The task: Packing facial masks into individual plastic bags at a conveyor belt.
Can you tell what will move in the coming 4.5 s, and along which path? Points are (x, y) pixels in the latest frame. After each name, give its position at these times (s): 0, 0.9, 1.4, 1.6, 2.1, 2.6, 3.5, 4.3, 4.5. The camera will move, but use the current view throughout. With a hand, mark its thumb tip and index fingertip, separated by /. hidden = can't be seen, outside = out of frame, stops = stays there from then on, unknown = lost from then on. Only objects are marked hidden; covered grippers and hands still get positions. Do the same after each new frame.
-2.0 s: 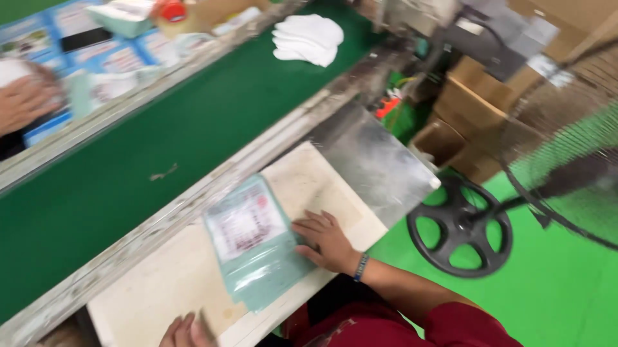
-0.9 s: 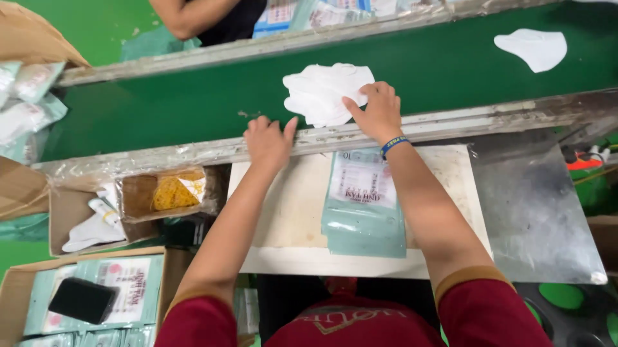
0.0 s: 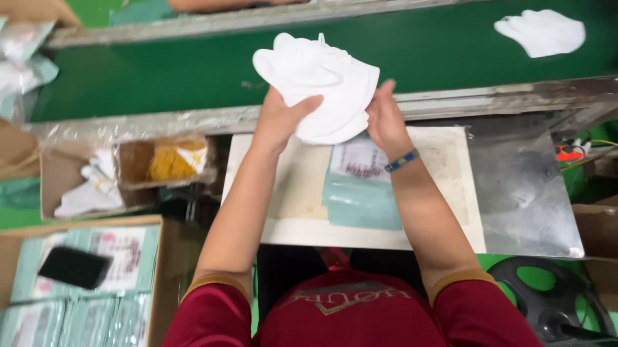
stack of white face masks: (319, 87) (264, 202) (279, 218) (279, 213) (286, 262) (359, 247) (336, 182) hidden hidden
teal printed plastic bag: (365, 178) (365, 178) (365, 178) (365, 178) (365, 178) (374, 168) (379, 171) (372, 238) (363, 239)
left hand: (318, 102)/(304, 70) (276, 216)/(260, 184) (285, 225)/(273, 195) (278, 219)/(273, 197) (274, 261)/(276, 232) (360, 248)/(364, 205) (344, 195)/(345, 185) (362, 242)/(365, 233) (352, 229)/(344, 207)
right hand: (388, 82)/(354, 79) (295, 220)/(288, 188) (294, 217)/(298, 196) (296, 214)/(293, 192) (329, 239)/(328, 227) (376, 190)/(375, 184) (352, 203)/(348, 179) (373, 239)/(368, 219) (375, 229)/(378, 225)

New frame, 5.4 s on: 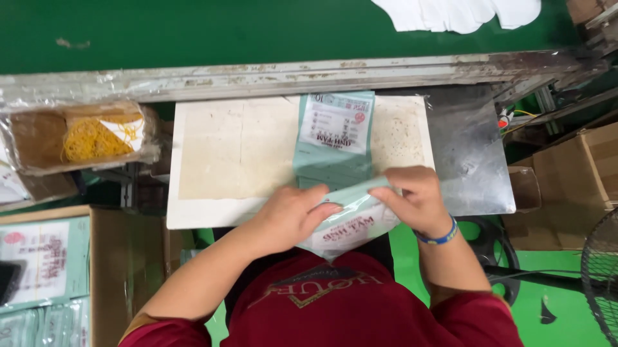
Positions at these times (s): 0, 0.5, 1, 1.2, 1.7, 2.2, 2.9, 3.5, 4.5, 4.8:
stack of white face masks: (449, 13) (449, 13) outside (353, 4) (331, 15) (346, 19) (240, 187) (255, 178) (338, 217) (324, 182)
teal printed plastic bag: (350, 218) (341, 183) (154, 52) outside hidden hidden hidden hidden hidden hidden
teal printed plastic bag: (334, 135) (334, 135) (334, 135) (334, 135) (334, 135) (334, 135) (334, 135) (334, 135) (340, 128) (356, 130)
left hand: (337, 214)/(319, 209) (302, 183)/(299, 184) (120, 44)/(128, 60) outside (285, 27)/(260, 36) (344, 48)/(309, 6) (253, 189)/(237, 160) (260, 228)/(252, 175) (334, 213)/(335, 196) (322, 187)/(324, 173)
right hand: (375, 191)/(376, 188) (372, 135)/(367, 128) (391, 19)/(416, 19) (351, 37)/(383, 31) (358, 30)/(376, 15) (370, 36)/(368, 20) (259, 177)/(255, 158) (279, 194)/(274, 166) (347, 146)/(335, 131) (364, 141)/(347, 136)

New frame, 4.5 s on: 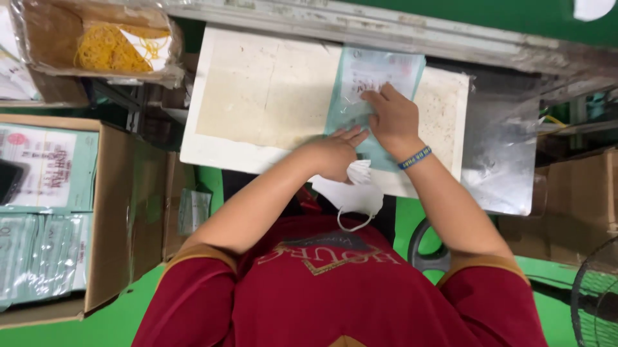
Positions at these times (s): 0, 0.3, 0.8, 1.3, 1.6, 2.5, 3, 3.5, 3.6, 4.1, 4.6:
stack of white face masks: (353, 189) (353, 149) (352, 92) hidden hidden hidden hidden hidden hidden hidden hidden
teal printed plastic bag: (375, 96) (394, 101) (385, 90) (377, 170) (371, 172) (380, 168) (377, 179) outside hidden hidden hidden
left hand: (345, 184)/(348, 168) (343, 155)/(348, 141) (342, 121)/(350, 113) (358, 169)/(360, 162) (362, 161)/(354, 146) (363, 169)/(358, 154) (363, 176)/(352, 173) outside outside (283, 129)/(279, 114) (279, 135)/(276, 117)
right hand: (376, 118)/(367, 99) (397, 116)/(380, 107) (343, 139)/(350, 100) (374, 169)/(374, 149) (376, 159)/(380, 154) (405, 161)/(405, 157) (396, 175)/(397, 174) (469, 122)/(460, 129) (452, 122)/(443, 127) (405, 132)/(409, 121) (485, 64)/(503, 47)

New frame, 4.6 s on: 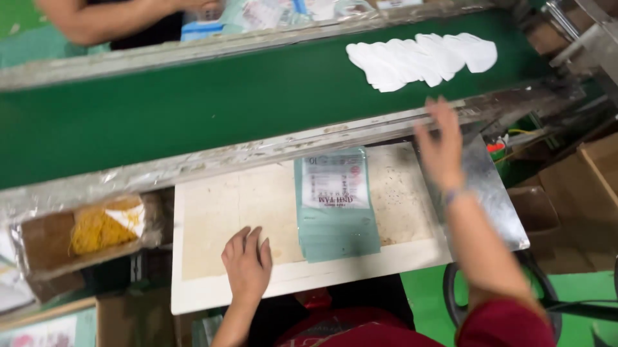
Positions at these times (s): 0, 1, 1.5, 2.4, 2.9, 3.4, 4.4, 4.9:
stack of white face masks: (415, 60) (307, 86) (282, 178) (270, 247) (277, 284) (350, 283) (315, 205) hidden
teal printed plastic bag: (336, 202) (336, 202) (336, 202) (336, 202) (336, 202) (345, 199) (337, 206) (345, 284)
left hand: (268, 244)/(261, 229) (320, 92)/(286, 88) (285, 206)/(269, 168) (263, 259)/(251, 234) (269, 296)/(260, 269) (339, 285)/(341, 251) (318, 240)/(318, 226) (335, 286)/(336, 277)
right hand: (421, 127)/(428, 111) (329, 101)/(329, 96) (307, 191)/(301, 159) (288, 252)/(271, 228) (303, 276)/(294, 256) (346, 219)/(347, 215) (320, 247)/(312, 215) (348, 277)/(345, 258)

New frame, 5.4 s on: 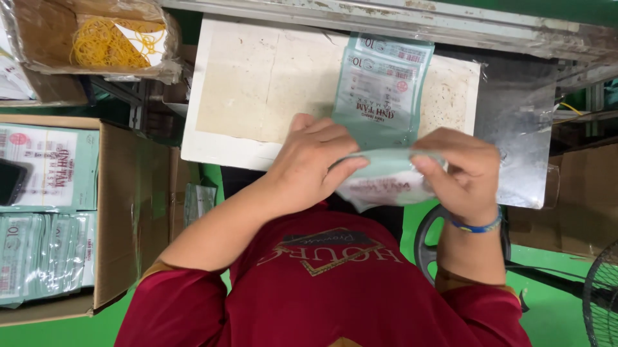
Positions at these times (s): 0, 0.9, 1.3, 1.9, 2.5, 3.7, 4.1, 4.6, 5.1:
stack of white face masks: hidden outside outside outside (299, 91) (279, 157) (355, 201) (340, 158) (331, 122)
teal printed plastic bag: (380, 96) (380, 96) (380, 96) (380, 96) (380, 96) (376, 101) (380, 98) (392, 123) (382, 110)
left hand: (363, 165)/(356, 152) outside (270, 7)/outside outside (289, 114)/(270, 31) (280, 157)/(283, 129) (333, 197)/(356, 181) (332, 165)/(337, 150) (328, 130)/(334, 111)
right hand: (407, 161)/(407, 156) outside outside outside (316, 120)/(301, 86) (354, 150)/(353, 138) (368, 143)/(369, 136) (376, 127)/(362, 121) (337, 148)/(334, 118)

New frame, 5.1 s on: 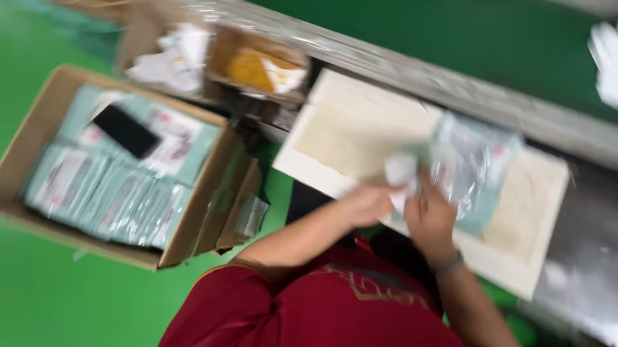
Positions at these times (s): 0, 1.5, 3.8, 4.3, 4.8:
teal printed plastic bag: (459, 178) (424, 247) hidden hidden hidden
left hand: (400, 181)/(409, 167) (413, 224)/(401, 220) unknown
right hand: (406, 198)/(411, 173) (462, 227)/(463, 220) outside outside (110, 13)/(132, 2)

